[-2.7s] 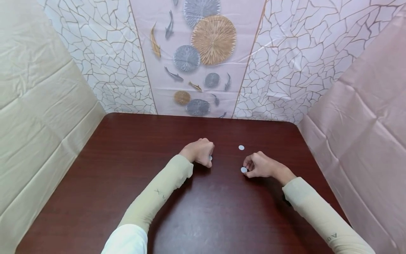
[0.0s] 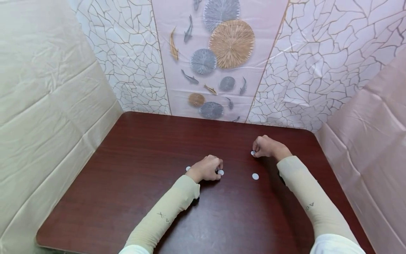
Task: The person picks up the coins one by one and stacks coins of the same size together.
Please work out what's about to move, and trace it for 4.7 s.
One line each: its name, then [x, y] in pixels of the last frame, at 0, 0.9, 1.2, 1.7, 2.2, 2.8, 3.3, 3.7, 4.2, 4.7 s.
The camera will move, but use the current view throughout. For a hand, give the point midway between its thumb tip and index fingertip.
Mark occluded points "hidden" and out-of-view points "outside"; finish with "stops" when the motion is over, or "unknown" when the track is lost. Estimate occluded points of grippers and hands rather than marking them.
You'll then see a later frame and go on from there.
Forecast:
small silver coin: [253, 153] [253, 153] [252, 153] [251, 152] [247, 156] [236, 165] [228, 171] [224, 171] stops
right hand: [257, 153] [258, 154] [258, 154] [256, 153] [252, 157] [242, 166] [233, 172] [228, 173] stops

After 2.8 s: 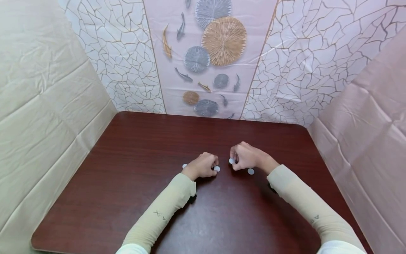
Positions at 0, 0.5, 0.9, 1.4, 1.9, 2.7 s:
small silver coin: [232, 161] [223, 167] [220, 168] stops
right hand: [237, 162] [228, 168] [224, 170] stops

